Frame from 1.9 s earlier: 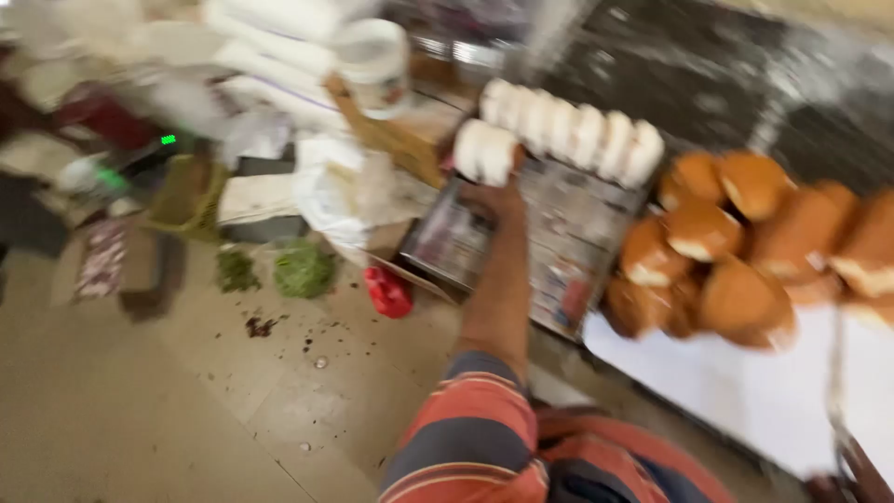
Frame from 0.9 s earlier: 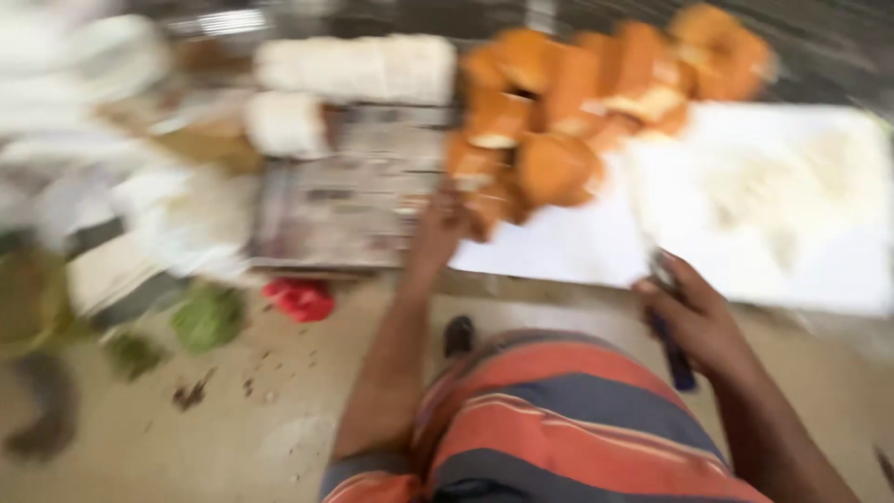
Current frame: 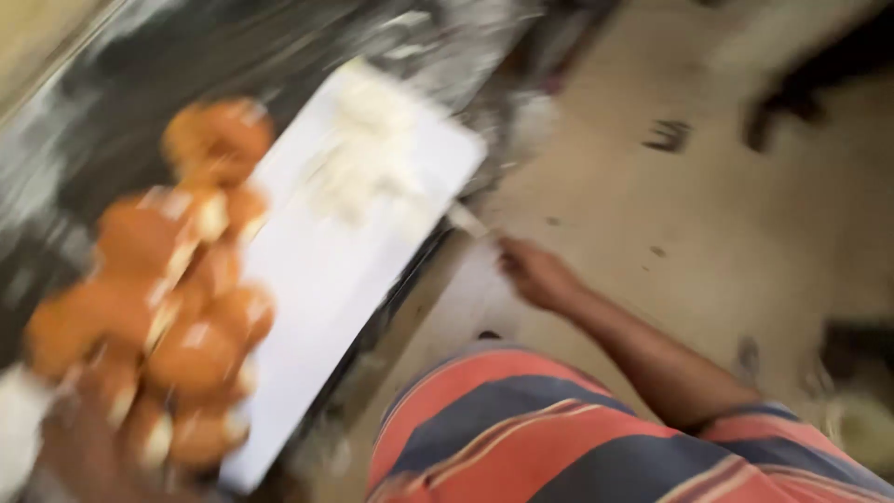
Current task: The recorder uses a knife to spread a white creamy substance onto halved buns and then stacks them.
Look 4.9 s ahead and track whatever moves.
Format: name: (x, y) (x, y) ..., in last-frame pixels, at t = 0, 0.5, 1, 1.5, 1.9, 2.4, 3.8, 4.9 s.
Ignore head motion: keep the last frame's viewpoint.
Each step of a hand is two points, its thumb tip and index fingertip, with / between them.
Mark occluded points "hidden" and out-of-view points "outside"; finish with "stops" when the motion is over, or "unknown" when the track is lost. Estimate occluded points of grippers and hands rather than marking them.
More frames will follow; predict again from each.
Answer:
long spreading knife with blue handle: (478, 231) (492, 247) (466, 245) (454, 188) (446, 262) (332, 382) (251, 315) (409, 217)
halved golden bun: hidden hidden hidden (212, 387) (254, 389) (274, 433) (272, 368) (196, 386)
right hand: (510, 267)/(501, 240) (518, 288)/(510, 256) (509, 288)/(495, 265) (508, 216)/(479, 196) (479, 279)/(465, 269) (407, 377)/(354, 371) (331, 340)/(287, 314) (466, 233)/(429, 222)

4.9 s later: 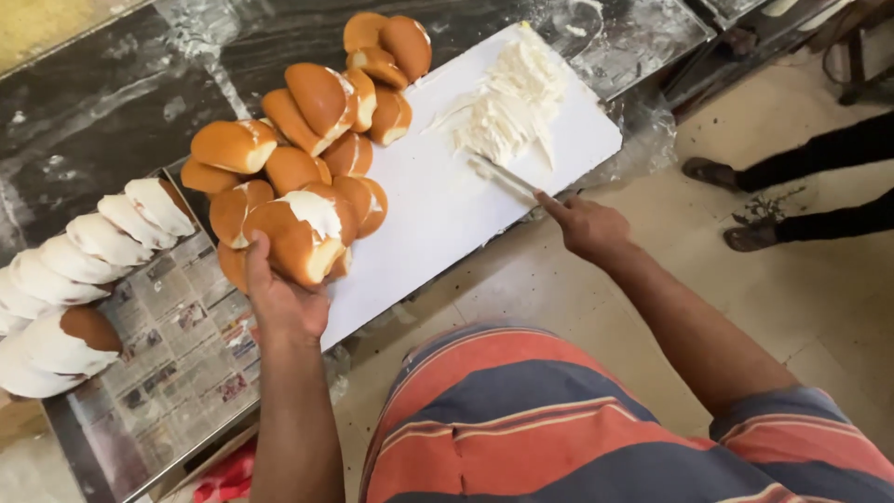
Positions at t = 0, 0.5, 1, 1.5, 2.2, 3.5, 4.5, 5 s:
long spreading knife with blue handle: (520, 184) (439, 231) (419, 247) (384, 205) (369, 210) (426, 214) (398, 191) (364, 233)
halved golden bun: (298, 238) (303, 223) (295, 227) (333, 250) (365, 258) (328, 258) (297, 255) (321, 275)
left hand: (254, 237)/(275, 214) (278, 243)/(292, 223) (275, 247)/(287, 224) (369, 263)/(337, 228) (410, 273)/(332, 228) (286, 251)/(319, 232) (277, 288)/(286, 247) (366, 300)/(284, 265)
right hand: (564, 221)/(535, 196) (477, 278)/(457, 234) (475, 287)/(443, 257) (454, 278)/(424, 228) (423, 296)/(402, 227) (478, 275)/(448, 244) (457, 268)/(427, 222) (407, 302)/(380, 242)

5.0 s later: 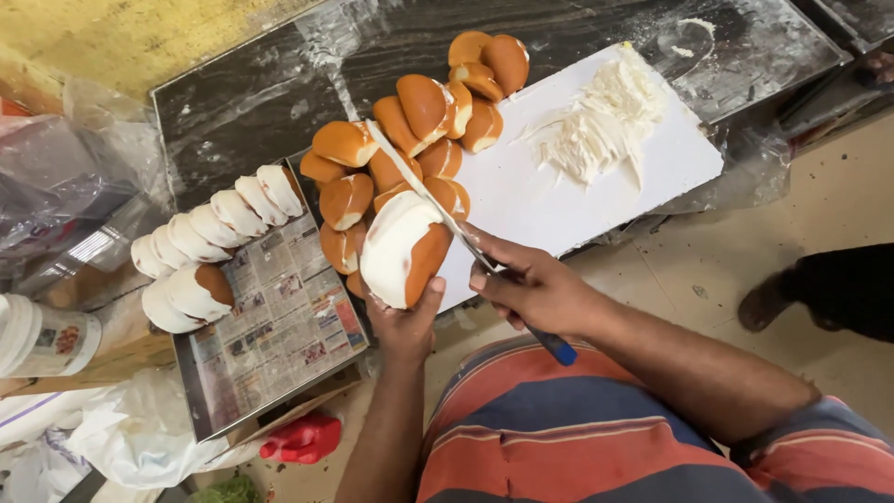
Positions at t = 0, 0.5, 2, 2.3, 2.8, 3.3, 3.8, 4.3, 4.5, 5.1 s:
long spreading knife with blue handle: (447, 219) (390, 327) (614, 209) (614, 180) (573, 246) (491, 264) (503, 235) (481, 291) (498, 241) (521, 216)
halved golden bun: (405, 250) (363, 268) (222, 264) stops
halved golden bun: (345, 200) (345, 200) (334, 200) (316, 205) (413, 249) (438, 288) (424, 280) (398, 238) (412, 230) (412, 218)
left hand: (439, 282)/(374, 241) (405, 277)/(344, 255) (342, 196)/(329, 199) (307, 209)/(304, 181) (395, 234)/(405, 218) (398, 257)/(435, 238) (390, 250)/(420, 229) (360, 209)/(386, 196) (367, 210)/(393, 198) (375, 209)/(404, 198)
right hand: (476, 286)/(459, 231) (474, 362)/(419, 318) (633, 256)/(635, 228) (665, 234)/(635, 199) (602, 270)/(585, 249) (548, 300)/(521, 266) (581, 271)/(531, 246) (564, 297)/(514, 280) (534, 282)/(513, 249) (566, 263)/(540, 236)

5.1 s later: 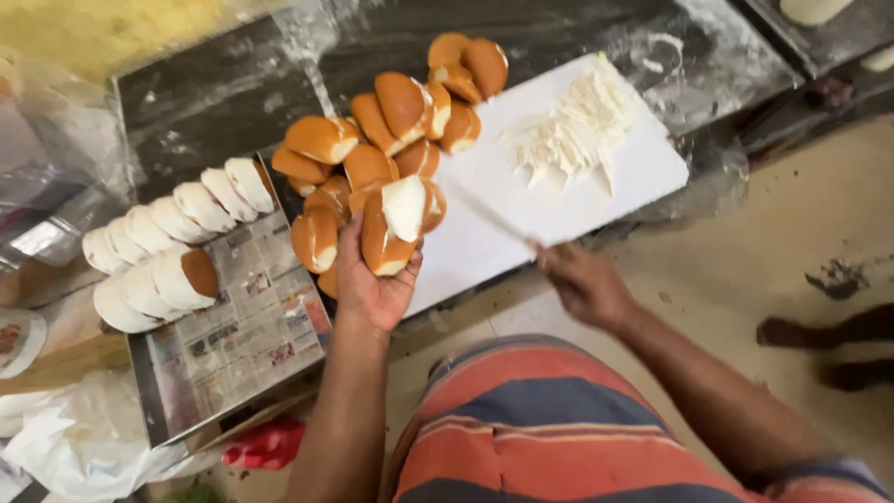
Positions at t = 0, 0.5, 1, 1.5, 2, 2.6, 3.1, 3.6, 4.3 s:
long spreading knife with blue handle: (506, 226) (476, 264) (445, 220) (465, 246) (481, 222) (394, 230) (455, 209) (434, 233) (463, 206)
halved golden bun: (394, 225) (383, 204) (388, 205) (360, 224) (383, 240) (401, 246) (392, 253) (385, 246) (383, 247)
left hand: (356, 216)/(387, 205) (339, 212)/(366, 194) (361, 228)/(386, 200) (373, 253)/(360, 214) (416, 272)/(384, 231) (441, 274)/(360, 228) (347, 255)/(356, 222) (339, 242)/(375, 225) (344, 241)/(372, 228)
right hand: (550, 275)/(525, 248) (543, 284)/(508, 260) (503, 290)/(478, 244) (510, 304)/(487, 255) (506, 283)/(487, 228) (472, 315)/(435, 253) (513, 282)/(485, 248) (500, 283)/(464, 244) (512, 261)/(488, 223)

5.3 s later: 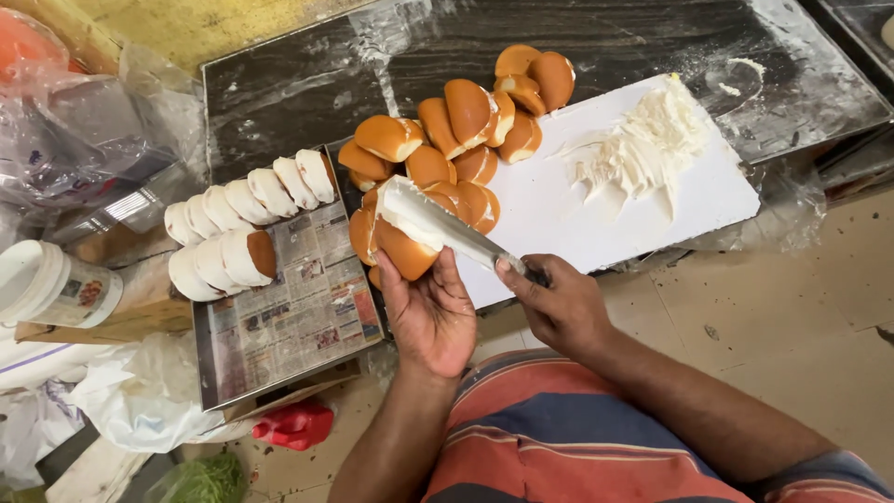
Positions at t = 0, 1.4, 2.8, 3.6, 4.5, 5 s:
long spreading knife with blue handle: (468, 242) (405, 324) (652, 256) (646, 212) (515, 270) (506, 279)
halved golden bun: (408, 228) (401, 267) (279, 227) stops
halved golden bun: (365, 235) (365, 235) (359, 230) (295, 212) (409, 262) (413, 262)
left hand: (378, 256)/(408, 224) (441, 283)/(370, 252) (345, 225)/(338, 224) (296, 221)/(302, 216) (359, 250)/(392, 230) (383, 244)/(443, 225)
right hand: (527, 290)/(497, 265) (488, 378)/(439, 324) (656, 297)/(658, 278) (692, 266)/(673, 235) (568, 317)/(548, 278) (576, 311)/(544, 283)

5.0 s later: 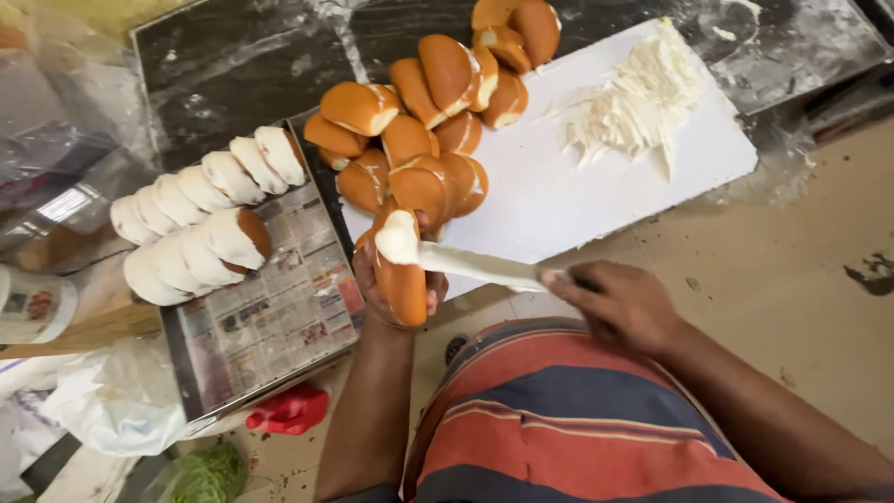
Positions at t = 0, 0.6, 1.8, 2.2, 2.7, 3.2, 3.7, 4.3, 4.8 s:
long spreading knife with blue handle: (503, 272) (510, 242) (511, 211) (505, 239) (486, 223) (484, 199) (517, 217) (443, 214) (509, 170)
halved golden bun: (400, 265) (428, 239) (420, 222) (407, 194) (400, 183) (413, 210) (435, 221) (448, 217) (428, 218)
left hand: (364, 247)/(429, 221) (400, 212)/(429, 196) (389, 203)/(405, 184) (363, 197)/(390, 173) (369, 205)/(396, 180) (437, 229)/(418, 194) (475, 257)/(423, 211) (487, 249)/(419, 204) (384, 215)/(413, 197)
right hand: (579, 300)/(545, 276) (579, 284)/(544, 256) (580, 254)/(543, 213) (565, 279)/(536, 252) (552, 278)/(524, 242) (544, 285)/(522, 227) (541, 268)/(521, 219) (526, 311)/(486, 243) (538, 253)/(521, 192)

